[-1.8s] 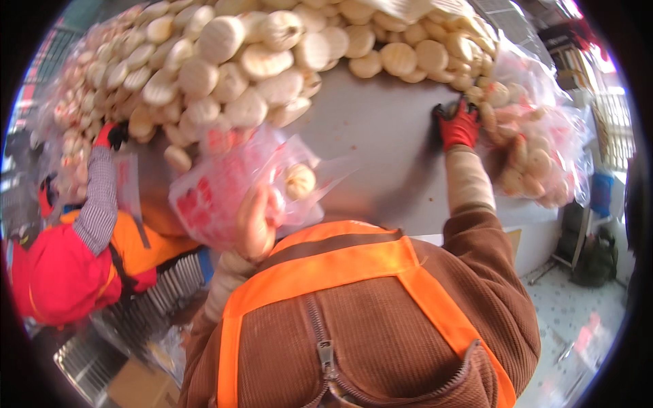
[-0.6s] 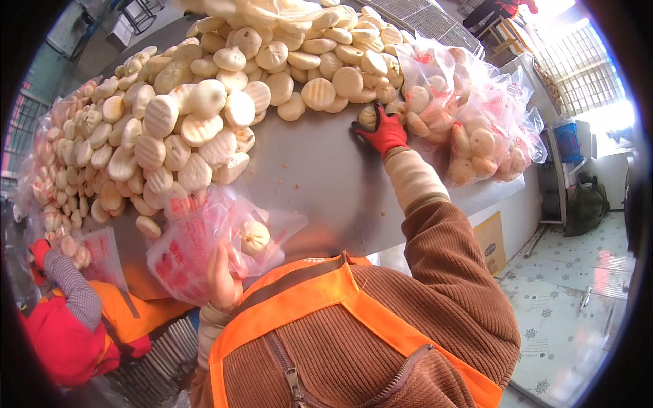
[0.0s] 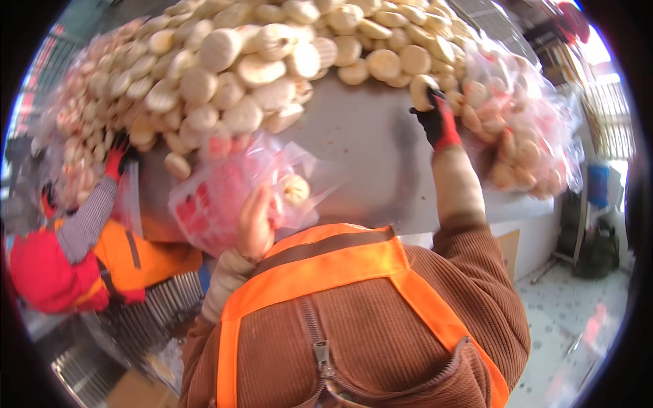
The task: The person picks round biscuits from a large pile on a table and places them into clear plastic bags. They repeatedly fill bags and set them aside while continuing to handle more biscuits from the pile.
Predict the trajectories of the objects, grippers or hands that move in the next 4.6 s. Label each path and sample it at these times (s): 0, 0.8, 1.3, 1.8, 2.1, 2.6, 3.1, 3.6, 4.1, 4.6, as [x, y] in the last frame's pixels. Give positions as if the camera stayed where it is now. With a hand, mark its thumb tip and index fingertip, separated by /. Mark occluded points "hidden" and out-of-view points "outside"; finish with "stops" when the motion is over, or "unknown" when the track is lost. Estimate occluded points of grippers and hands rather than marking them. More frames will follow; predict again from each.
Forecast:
clear plastic bag with red print: [278, 186] [245, 205] [241, 193] [233, 193] [226, 195] [223, 200] [227, 215] [201, 215] [232, 212] [241, 197]
round pleated biscuit: [295, 190] [246, 220] [238, 215] [235, 222] [233, 226] [226, 233] hidden hidden hidden hidden
round pale biscuit: [422, 93] [267, 215] [245, 195] [238, 195] [234, 195] [223, 204] hidden hidden hidden hidden
round pleated biscuit: [276, 41] [276, 41] [275, 38] [226, 199] [216, 210] [209, 218] hidden hidden hidden hidden
pair of ridged round biscuits: [209, 66] [209, 66] [209, 66] [209, 66] [209, 71] [218, 77] [233, 216] [214, 208] [236, 206] [241, 197]
left hand: [260, 189]/[273, 175] [203, 220]/[222, 187] [178, 225]/[195, 195] [178, 213]/[197, 183] [175, 226]/[188, 199] [181, 226]/[195, 202] [195, 233]/[218, 240] [166, 245]/[180, 210] [180, 247]/[201, 218] [178, 242]/[199, 212]
right hand: [429, 95]/[422, 91] [296, 183]/[284, 157] [264, 57]/[290, 13] [255, 119]/[231, 48] [215, 74]/[212, 21] [251, 78]/[241, 3] [222, 210]/[178, 151] [258, 151]/[232, 135] [267, 171]/[251, 150] [281, 63]/[322, 37]

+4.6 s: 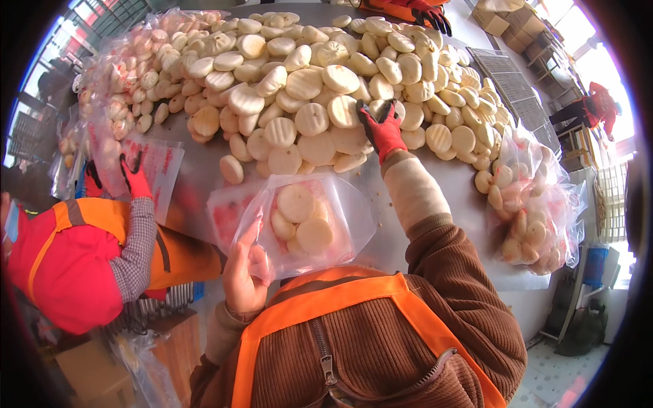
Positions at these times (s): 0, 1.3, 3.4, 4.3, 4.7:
clear plastic bag with red print: [308, 219] [303, 226] [334, 220] stops
round pale biscuit: hidden hidden [437, 130] [399, 145] [435, 203]
left hand: [235, 242]/[259, 221] [239, 243]/[262, 218] [248, 231]/[276, 212] [258, 233]/[282, 211] [271, 226]/[301, 223]
right hand: [359, 111]/[395, 99] [312, 139]/[316, 101] [425, 152]/[434, 121] [388, 159]/[401, 129] [438, 236]/[406, 169]

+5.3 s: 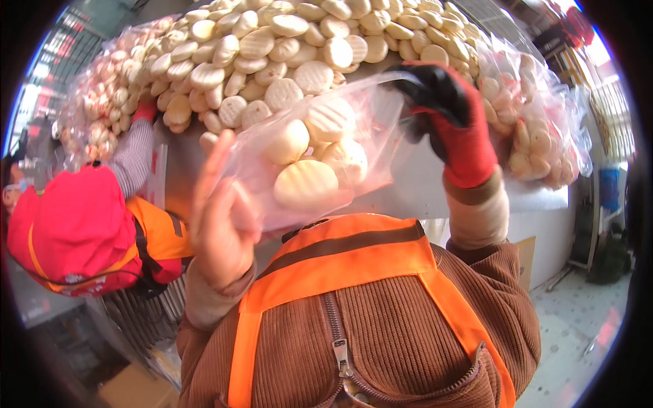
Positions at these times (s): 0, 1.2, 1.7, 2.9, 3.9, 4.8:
clear plastic bag with red print: [311, 153] [382, 146] [501, 159] [502, 137] stops
left hand: [232, 176]/[238, 131] [319, 121]/[340, 112] [380, 167]/[388, 148] [302, 173]/[294, 176] [273, 203]/[268, 204] [237, 198]/[242, 198]
right hand: [412, 105]/[399, 80] [430, 158]/[438, 143] [538, 185]/[539, 178] [375, 179]/[378, 158] [297, 153]/[290, 160] [314, 153]/[308, 143]

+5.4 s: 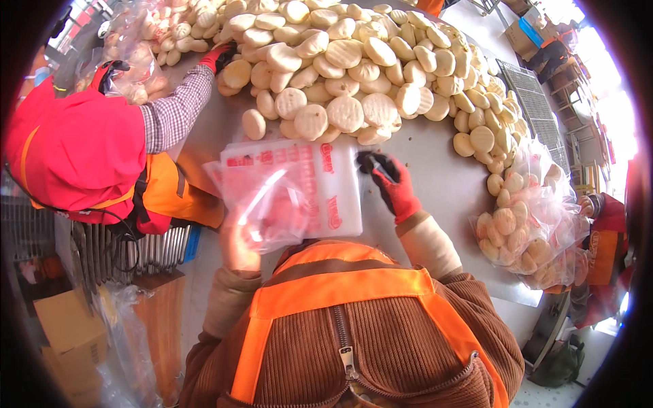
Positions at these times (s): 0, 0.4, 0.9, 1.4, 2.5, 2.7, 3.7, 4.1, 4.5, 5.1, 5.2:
clear plastic bag with red print: [263, 202] [271, 186] [272, 181] [288, 184] [293, 187] [307, 183] [293, 175] [296, 179] [304, 177] [301, 186] [295, 184]
cluster of ridged round biscuits: [362, 112] [355, 114] [432, 114] [424, 164] [424, 173] stops
pair of round pale biscuits: hidden hidden hidden [459, 163] [473, 148] [396, 197] hidden hidden hidden [316, 199] [322, 198]
round pleated biscuit: hidden hidden [381, 162] [381, 162] [381, 162] [381, 162] [381, 162] [366, 163] [322, 178] [315, 182] [330, 168]
left hand: [238, 206]/[247, 212] [247, 196]/[251, 204] [262, 190]/[265, 194] [271, 188]/[271, 188] [284, 197]/[288, 179] [301, 177]/[309, 170] [303, 173]/[321, 170] [258, 166]/[288, 160] [275, 167]/[296, 160] [246, 170]/[284, 176] [220, 173]/[259, 158]
right hand: [364, 172]/[365, 152] [354, 127]/[340, 89] [425, 140]/[454, 113] [427, 188]/[435, 165] [463, 163]/[470, 152] [405, 231]/[391, 185] [329, 176]/[329, 153] [360, 170]/[373, 143] [350, 175]/[314, 167] [339, 186]/[340, 166] [348, 186]/[344, 166]

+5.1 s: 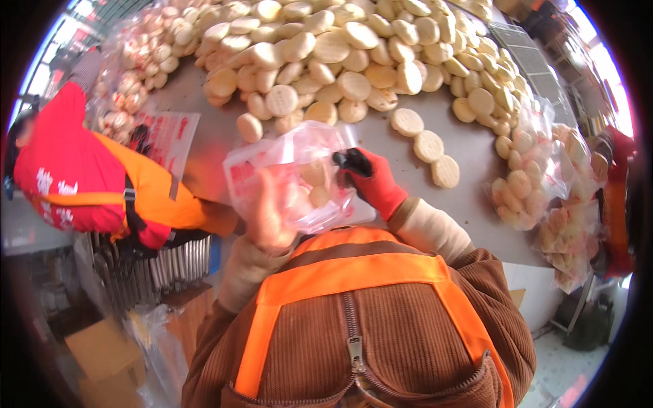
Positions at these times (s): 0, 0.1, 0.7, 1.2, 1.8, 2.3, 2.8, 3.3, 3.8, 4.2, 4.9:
clear plastic bag with red print: [301, 178] [291, 177] [300, 168] [305, 164] [311, 166] [324, 164] [334, 161] [339, 176] [336, 169] [321, 169] [324, 171]
cluster of ridged round biscuits: [428, 146] [428, 146] [424, 142] [420, 133] hidden hidden hidden hidden hidden hidden hidden
pair of round pale biscuits: [316, 189] [319, 186] [314, 169] [318, 164] hidden hidden hidden hidden hidden hidden hidden
round pleated biscuit: [314, 171] [324, 155] hidden hidden hidden hidden hidden hidden hidden hidden hidden
pair of spotted round biscuits: hidden hidden hidden hidden [444, 143] [444, 143] [461, 119] [345, 176] [339, 173] [338, 175] [323, 172]
left hand: [242, 172]/[280, 171] [215, 179]/[251, 158] [241, 174]/[256, 164] [250, 172]/[267, 160] [270, 167]/[284, 151] [257, 165]/[275, 151] [271, 161]/[294, 155] [309, 178]/[326, 166] [292, 160]/[310, 152] [248, 153]/[271, 138] [293, 201]/[291, 188]
right hand: [341, 172]/[338, 152] [348, 170]/[340, 151] [389, 133]/[408, 104] [401, 110]/[406, 104] [341, 154]/[352, 113] [399, 151]/[404, 115] [455, 123]/[461, 114] [362, 211]/[344, 180] [344, 169]/[344, 150] [385, 143]/[377, 123] [368, 148]/[382, 127]

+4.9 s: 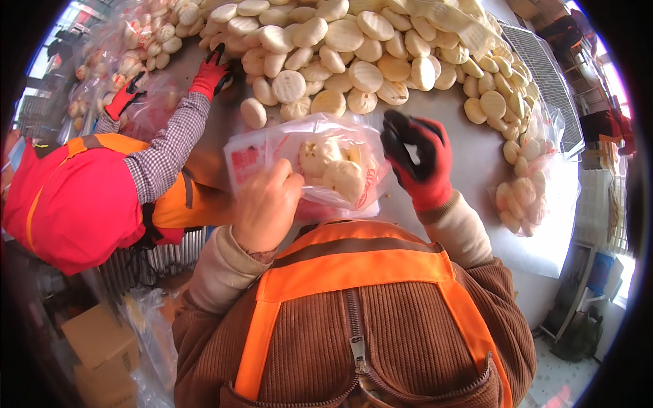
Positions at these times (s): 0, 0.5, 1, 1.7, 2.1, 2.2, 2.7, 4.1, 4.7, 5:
clear plastic bag with red print: [332, 165] [327, 157] [348, 178] [355, 174] [344, 183] [344, 182] [355, 177] [361, 172] [360, 174] [367, 171]
pair of spotted round biscuits: [332, 168] [334, 165] [343, 175] [340, 181] [340, 182] [341, 180] [352, 177] [364, 172] stops
round spotted biscuit: hidden hidden hidden hidden hidden [392, 96] [394, 95] [336, 186] stops
round pale biscuit: hidden hidden hidden hidden hidden hidden hidden [447, 93] [446, 116] [465, 99]
left hand: [298, 195]/[297, 182] [284, 186]/[279, 187] [301, 213]/[302, 209] [308, 224]/[322, 213] [296, 230]/[310, 221] [298, 229]/[312, 219] [309, 218]/[324, 212] [316, 215]/[334, 206] [316, 214]/[335, 204] [324, 213]/[342, 205]
right hand: [381, 146]/[398, 127] [388, 158]/[388, 145] [366, 115]/[355, 92] [349, 117]/[338, 102] [366, 118]/[368, 94] [382, 111]/[393, 84] [392, 115]/[401, 89] [448, 83]/[437, 89] [442, 128]/[439, 113] [475, 90]/[456, 88]

